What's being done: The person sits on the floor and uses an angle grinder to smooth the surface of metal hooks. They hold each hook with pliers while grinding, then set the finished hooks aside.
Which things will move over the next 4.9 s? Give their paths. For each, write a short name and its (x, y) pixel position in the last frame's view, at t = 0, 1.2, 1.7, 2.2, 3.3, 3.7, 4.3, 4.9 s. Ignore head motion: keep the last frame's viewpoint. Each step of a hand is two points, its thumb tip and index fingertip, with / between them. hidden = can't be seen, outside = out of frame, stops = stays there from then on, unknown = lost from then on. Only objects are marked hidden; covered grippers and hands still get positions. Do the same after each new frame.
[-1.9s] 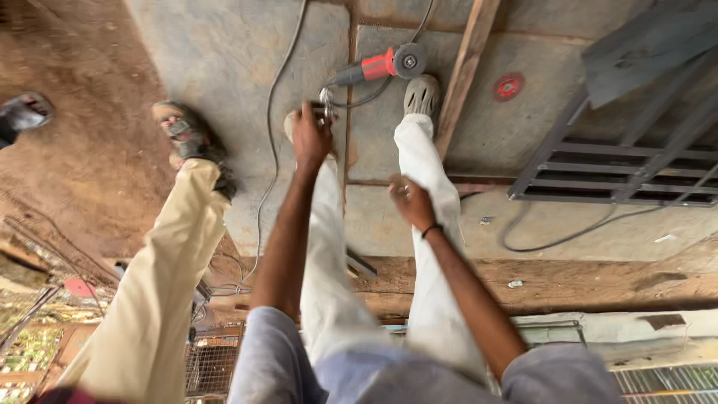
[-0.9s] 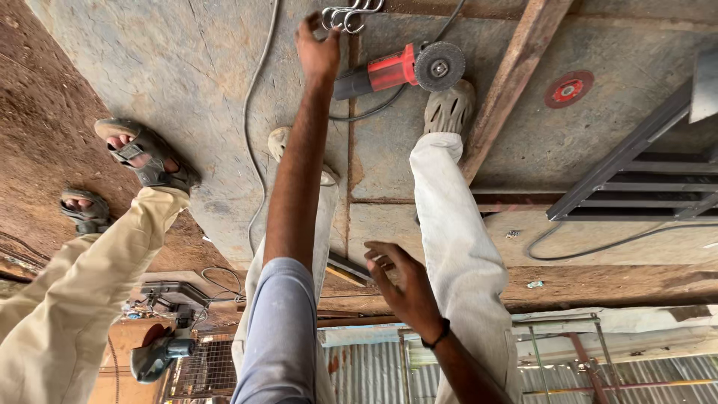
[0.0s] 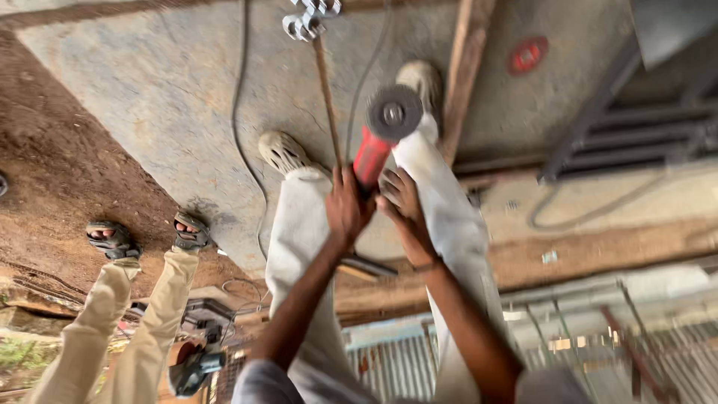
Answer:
red and black angle grinder: (371, 155) outside outside outside outside outside outside (337, 289)
dark grey grinding disc: (395, 112) outside outside outside outside outside outside (409, 117)
small metal lock nut: (394, 112) hidden hidden hidden outside outside hidden hidden
left hand: (385, 175)/(354, 144) outside outside outside outside outside outside (372, 285)/(346, 206)
right hand: (375, 190)/(387, 158) outside outside outside outside outside outside (414, 105)/(421, 116)

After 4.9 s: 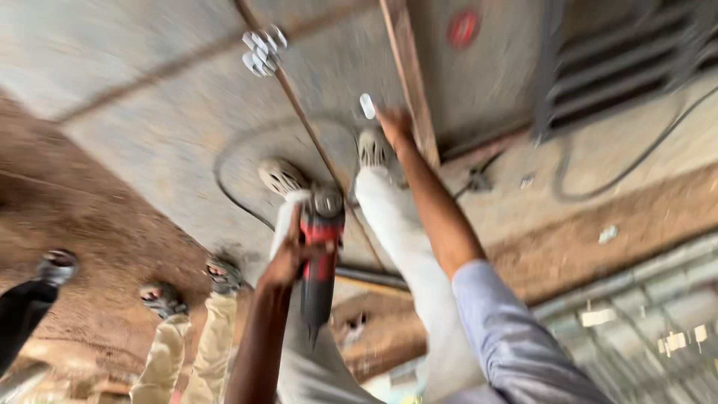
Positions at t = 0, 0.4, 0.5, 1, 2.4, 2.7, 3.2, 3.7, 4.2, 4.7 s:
red and black angle grinder: (321, 258) (345, 151) (347, 132) (377, 111) (355, 158) (356, 162) stops
dark grey grinding disc: (369, 107) (339, 33) stops
red cutting disc: (462, 28) (467, 33) (467, 34) (470, 34) (397, 105) (400, 116) (405, 119) stops
small metal lock nut: hidden hidden hidden hidden (467, 122) (411, 133) (402, 133) stops
left hand: (343, 239)/(313, 181) (365, 131)/(351, 93) (370, 115)/(357, 77) (401, 98)/(392, 52) (375, 151)/(379, 109) (376, 157)/(381, 114) stops

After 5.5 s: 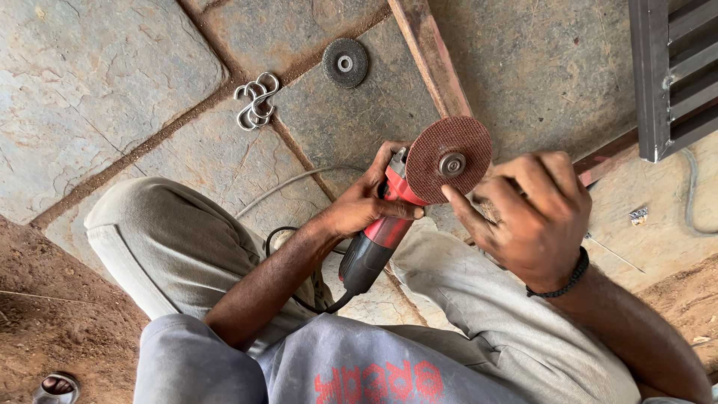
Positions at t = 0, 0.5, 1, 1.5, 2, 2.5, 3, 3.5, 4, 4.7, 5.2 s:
red and black angle grinder: (388, 226) (388, 225) (387, 225) (385, 224) (392, 227) (402, 231) (405, 204) (475, 147) (565, 127) (540, 111) (543, 113)
red cutting disc: (449, 160) (450, 159) (444, 158) (444, 157) (452, 176) (456, 177) (441, 128) (519, 84) (581, 72) (577, 63) (576, 63)
small metal lock nut: (452, 165) (450, 164) (447, 160) (447, 159) (461, 176) (466, 177) (444, 131) (519, 88) (582, 72) (579, 63) (574, 63)
left hand: (421, 214)/(418, 149) (423, 213)/(419, 149) (418, 210)/(413, 150) (418, 210)/(412, 150) (422, 223)/(428, 161) (428, 223)/(430, 161) (427, 190)/(399, 117) (412, 203)/(399, 128) (372, 171)/(351, 120) (273, 104)/(237, 79) (297, 85)/(290, 85)
right hand: (446, 197)/(479, 178) (447, 180)/(468, 152) (437, 180)/(468, 139) (427, 207)/(472, 111) (431, 234)/(413, 181) (424, 201)/(417, 170) (437, 199)/(448, 123) (454, 150)/(469, 117) (532, 115)/(565, 86) (507, 95)/(536, 56) (529, 115)/(578, 95)

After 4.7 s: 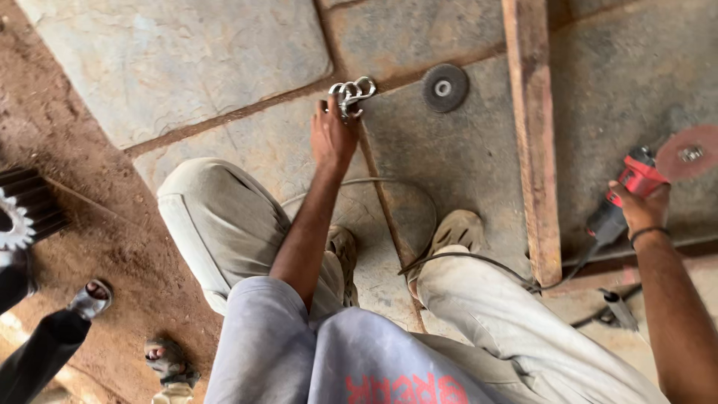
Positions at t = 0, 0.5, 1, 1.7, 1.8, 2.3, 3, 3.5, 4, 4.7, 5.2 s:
metal S-hook: hidden (398, 92) (512, 157) (550, 129) (548, 128) (536, 136) (529, 137) (535, 139) (537, 138) (502, 145) (503, 154)
red-handled pliers: hidden hidden (717, 76) (597, 104) (612, 105) (542, 200) (490, 186) (487, 183) (493, 180) (483, 191) (483, 196)
left hand: (361, 106)/(338, 75) (392, 96)/(386, 96) (511, 153)/(502, 148) (557, 125)/(547, 112) (551, 126)/(546, 109) (520, 138)/(507, 118) (514, 197)/(485, 188) (512, 191)/(485, 190) (519, 190)/(487, 194) (525, 140)/(525, 122) (515, 153)/(522, 147)
right hand: (598, 162)/(644, 132) (615, 189)/(678, 185) outside (569, 98)/(604, 95) (595, 81)/(590, 108) (529, 218)/(521, 192) (475, 211)/(475, 200) (465, 207)/(475, 191) (477, 200)/(473, 192) (473, 203)/(480, 181) (475, 209)/(482, 186)

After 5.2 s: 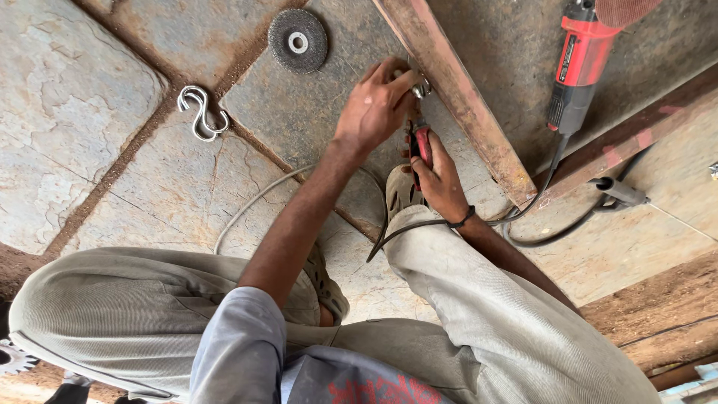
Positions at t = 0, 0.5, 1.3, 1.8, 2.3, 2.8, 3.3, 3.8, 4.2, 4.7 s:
metal S-hook: (413, 83) (399, 91) (394, 77) (363, 71) (375, 84) (381, 93) (382, 96) (399, 68) (445, 75) (464, 118)
red-handled pliers: (417, 138) (413, 152) (404, 153) (403, 151) (407, 148) (416, 142) (419, 144) (423, 134) (413, 142) (400, 161)
left hand: (421, 79)/(426, 68) (394, 80)/(388, 68) (386, 95)/(387, 86) (379, 92)/(374, 84) (352, 74)/(352, 65) (360, 85)/(360, 76) (362, 82)/(362, 73) (446, 146)/(426, 143) (410, 151)/(404, 155) (387, 176)/(383, 174)
right hand: (413, 157)/(412, 126) (420, 182)/(422, 170) (418, 190)/(411, 162) (417, 193)/(410, 156) (418, 190)/(411, 153) (420, 181)/(416, 148) (413, 170)/(420, 154) (405, 173)/(431, 129) (457, 144)/(447, 129) (476, 118)/(470, 109)

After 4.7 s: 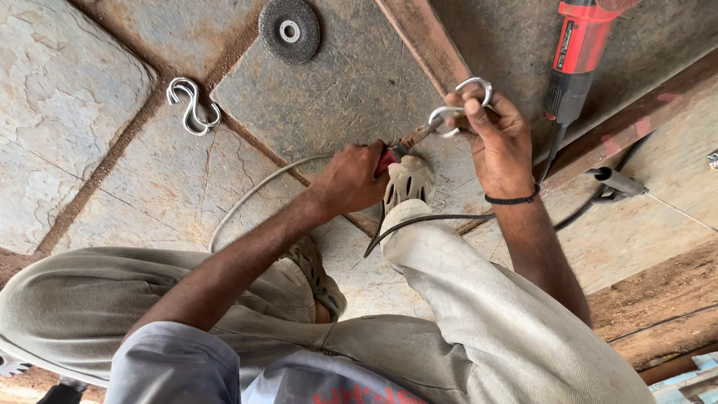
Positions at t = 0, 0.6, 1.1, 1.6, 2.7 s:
red and black angle grinder: (580, 46) (580, 46) (579, 47) (583, 68) (560, 76)
red cutting disc: (617, 3) outside outside outside (666, 0)
metal S-hook: (461, 108) (454, 104) (444, 83) (494, 52) (495, 26)
red-handled pliers: (396, 154) (395, 151) (382, 129) (423, 115) (441, 109)
left hand: (384, 169)/(380, 167) (397, 165)/(383, 160) (385, 148)/(367, 140) (431, 141)/(409, 132) (473, 148)/(432, 108)
right hand: (473, 107)/(467, 99) (472, 104)/(466, 95) (576, 32)/(605, 16) (573, 50)/(573, 19) (584, 39)/(559, 37)

